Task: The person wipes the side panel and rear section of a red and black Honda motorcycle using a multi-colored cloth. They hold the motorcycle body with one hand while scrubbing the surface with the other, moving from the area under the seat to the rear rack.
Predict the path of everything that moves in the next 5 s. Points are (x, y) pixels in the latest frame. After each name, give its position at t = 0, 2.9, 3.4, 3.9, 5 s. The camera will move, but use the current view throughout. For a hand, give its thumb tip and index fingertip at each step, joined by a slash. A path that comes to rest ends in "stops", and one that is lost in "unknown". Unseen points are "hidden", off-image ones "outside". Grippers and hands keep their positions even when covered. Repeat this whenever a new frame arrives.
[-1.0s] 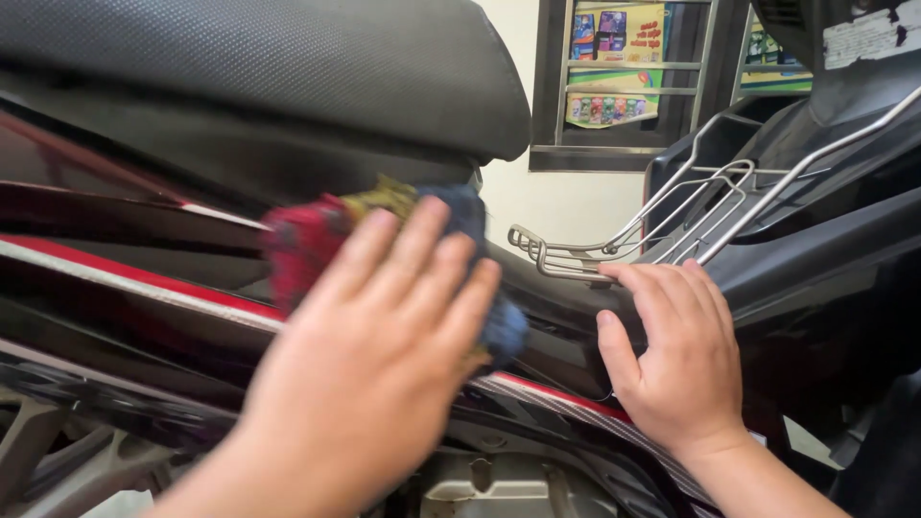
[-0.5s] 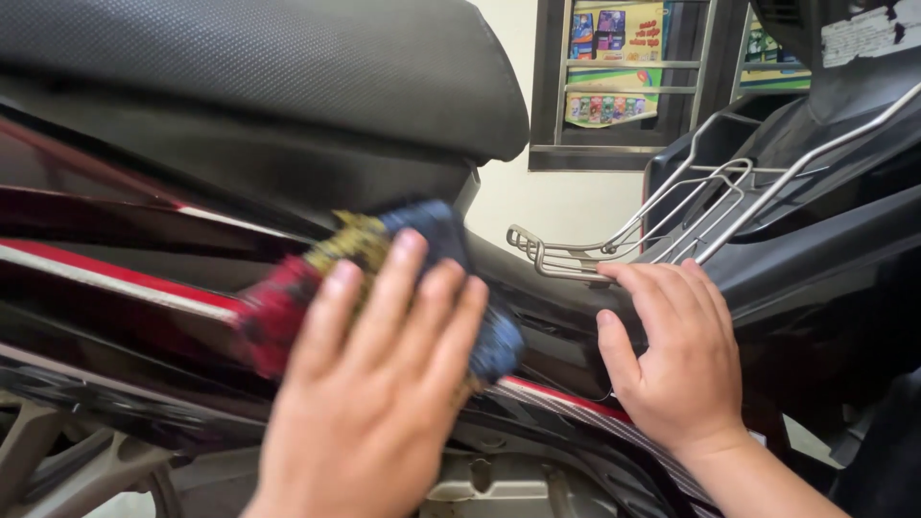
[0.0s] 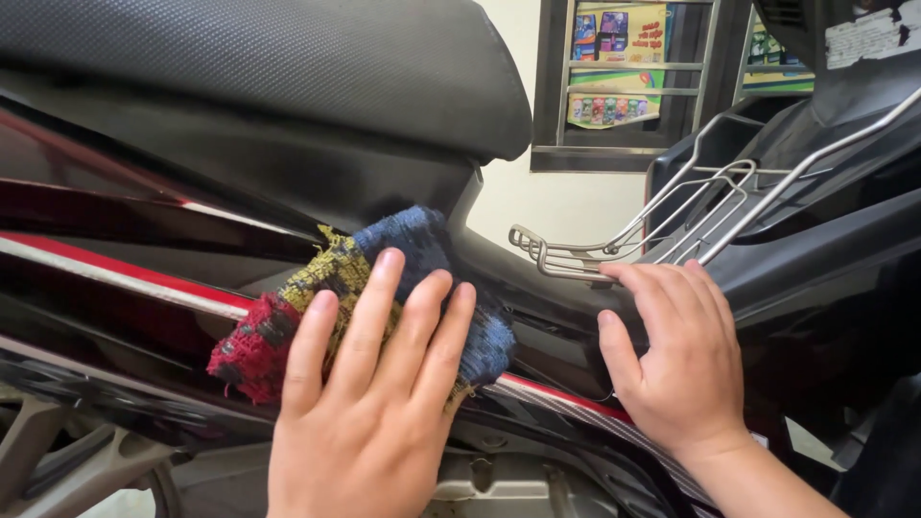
red, yellow and blue cloth: (363, 309) (358, 311) (302, 275) (263, 265) (344, 277)
left hand: (466, 360)/(461, 281) (469, 346)/(467, 283) (417, 332)/(400, 245) (403, 319)/(375, 232) (466, 338)/(444, 248)

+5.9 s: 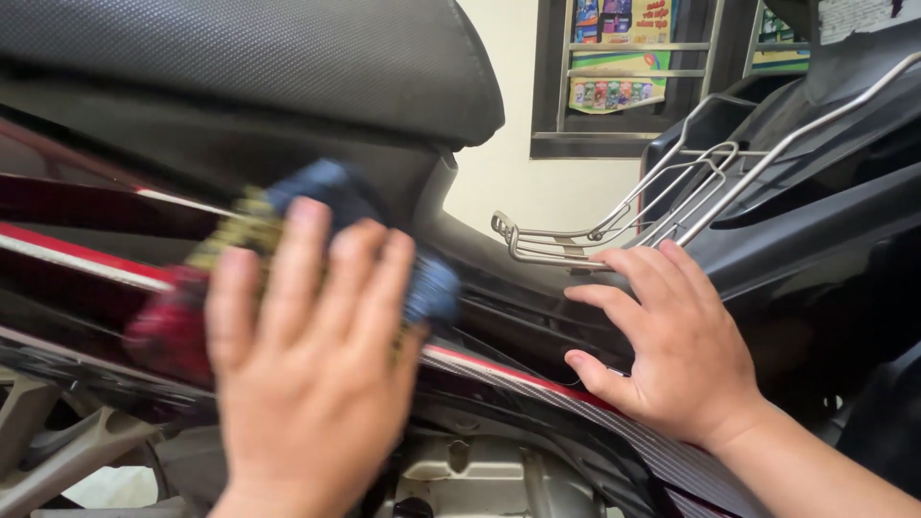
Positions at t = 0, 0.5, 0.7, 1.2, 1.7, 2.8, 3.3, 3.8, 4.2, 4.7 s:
red, yellow and blue cloth: (295, 276) (359, 295) (221, 252) (200, 250) (229, 249) (340, 290) (340, 291) (291, 276) (329, 295) (277, 281)
left hand: (420, 315)/(400, 242) (456, 352)/(454, 275) (361, 301)/(328, 219) (339, 320)/(337, 243) (351, 328)/(365, 250) (442, 353)/(447, 279) (435, 353)/(443, 277) (412, 336)/(410, 263) (431, 356)/(438, 281) (396, 342)/(398, 268)

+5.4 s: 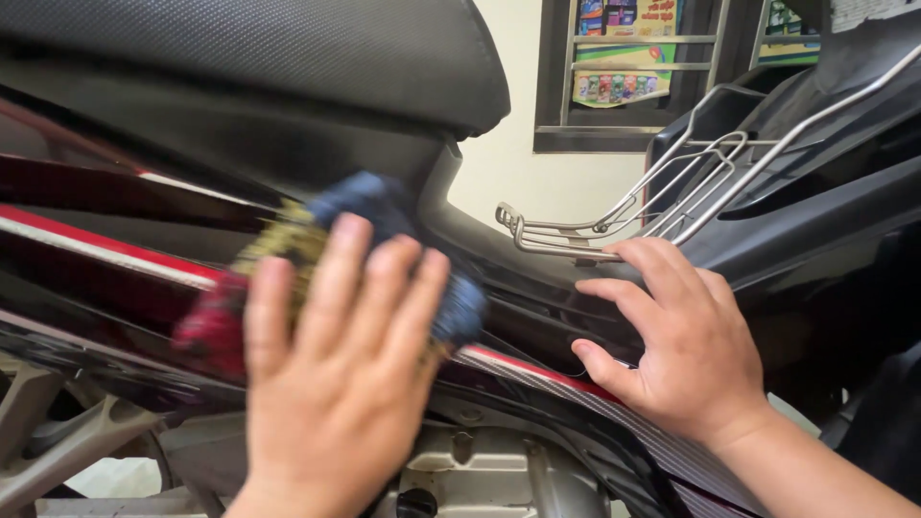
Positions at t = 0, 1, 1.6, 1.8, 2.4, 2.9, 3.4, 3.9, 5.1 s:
red, yellow and blue cloth: (334, 279) (352, 279) (292, 241) (331, 229) (390, 270) (391, 280) (383, 290) (345, 286) (368, 288)
left hand: (445, 332)/(439, 260) (435, 352)/(451, 272) (391, 346)/(412, 239) (439, 320)/(434, 207) (479, 357)/(486, 263) (457, 336)/(483, 270) (446, 351)/(475, 275) (451, 341)/(446, 265) (461, 348)/(457, 265)

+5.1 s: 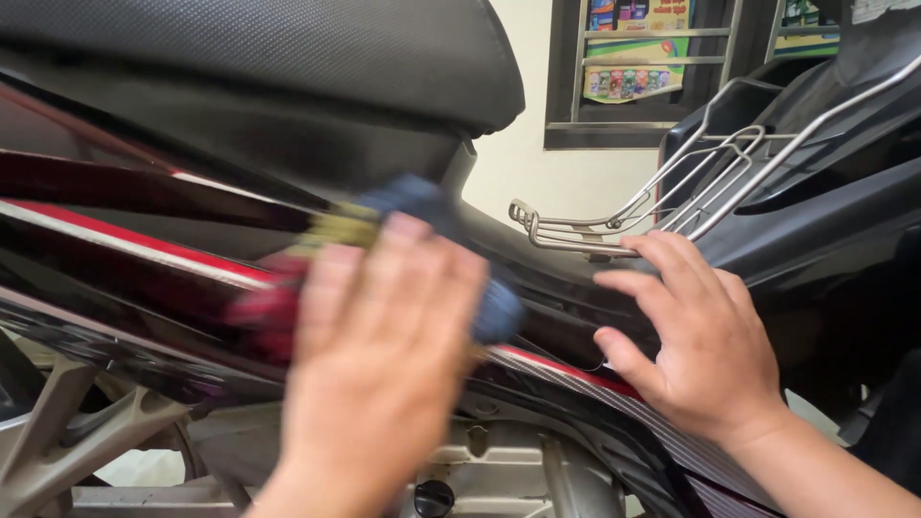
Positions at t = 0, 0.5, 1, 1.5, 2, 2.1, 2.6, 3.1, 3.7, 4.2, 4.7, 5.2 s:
red, yellow and blue cloth: (380, 281) (532, 312) (852, 243) (909, 219) outside outside outside outside (880, 250) (876, 252) (875, 242) (891, 229)
left hand: (472, 340)/(468, 258) (498, 425)/(484, 203) (491, 415)/(497, 251) (493, 404)/(491, 253) (495, 404)/(487, 257) (494, 403)/(485, 259) (502, 401)/(488, 258) (502, 396)/(485, 259) (514, 386)/(482, 260) (523, 401)/(521, 243) (555, 401)/(509, 250) (536, 418)/(508, 256)
right hand: (603, 335)/(601, 284) (471, 398)/(491, 286) (787, 256)/(844, 174) (803, 235)/(884, 137) (799, 235)/(879, 144) (812, 239)/(885, 156) (760, 248)/(870, 157) (770, 242)/(874, 148) (740, 267)/(795, 183) (735, 273)/(788, 187) (739, 256)/(777, 176) (755, 240)/(805, 174)

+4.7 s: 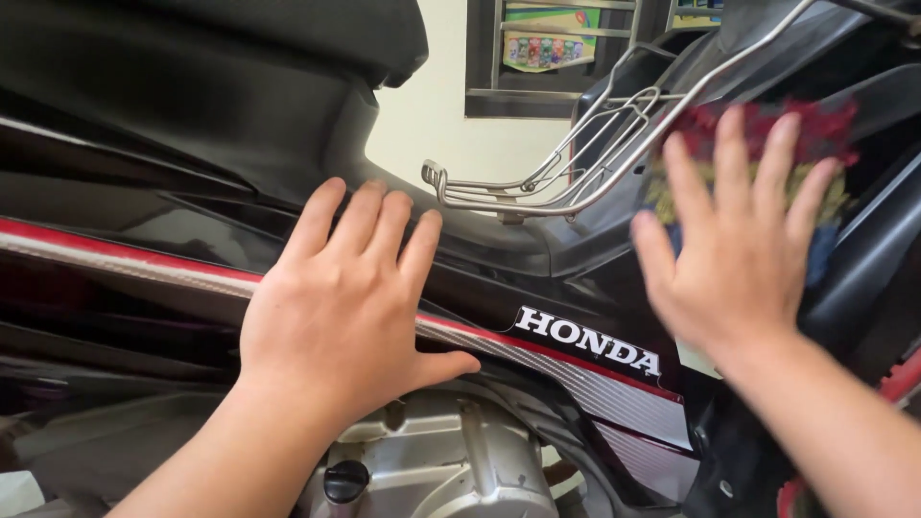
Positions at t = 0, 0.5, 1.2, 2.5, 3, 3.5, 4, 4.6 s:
red, yellow and blue cloth: (748, 199) (761, 186) (706, 261) (755, 176) (739, 194) (742, 206) (753, 214) (774, 165)
left hand: (475, 367)/(421, 214) (458, 385)/(420, 220) (467, 383)/(416, 220) (466, 375)/(421, 216) stops
right hand: (640, 215)/(672, 139) (654, 200)/(695, 136) (598, 326)/(660, 221) (649, 218)/(687, 139) (638, 232)/(668, 156) (641, 252)/(671, 170) (652, 256)/(689, 171) (665, 200)/(711, 123)

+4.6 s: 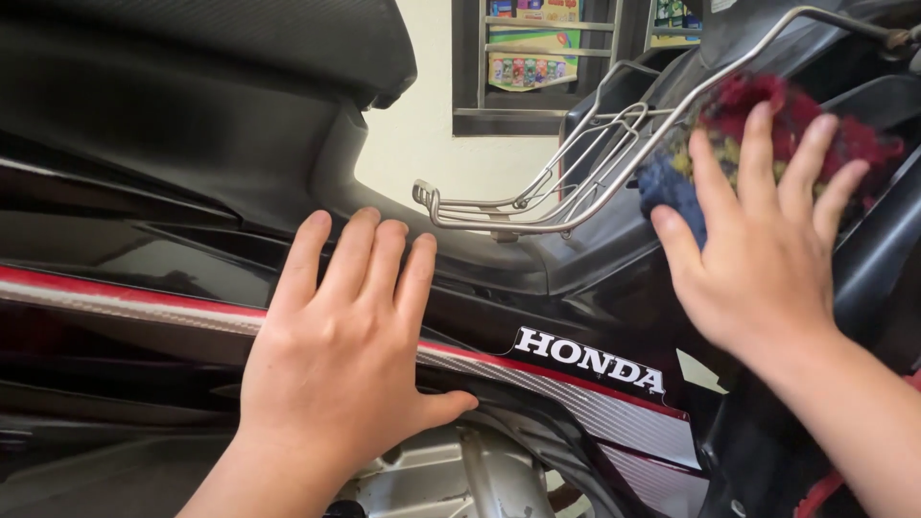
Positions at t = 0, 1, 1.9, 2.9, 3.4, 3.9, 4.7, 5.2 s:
red, yellow and blue cloth: (766, 173) (734, 186) (755, 213) (733, 229) (705, 221) (739, 204) (726, 274) (735, 279)
right hand: (660, 210)/(700, 134) (639, 217)/(661, 149) (660, 262)/(697, 179) (639, 279)/(664, 200) (614, 261)/(626, 192) (643, 244)/(664, 168) (631, 333)/(666, 253) (629, 325)/(712, 233)

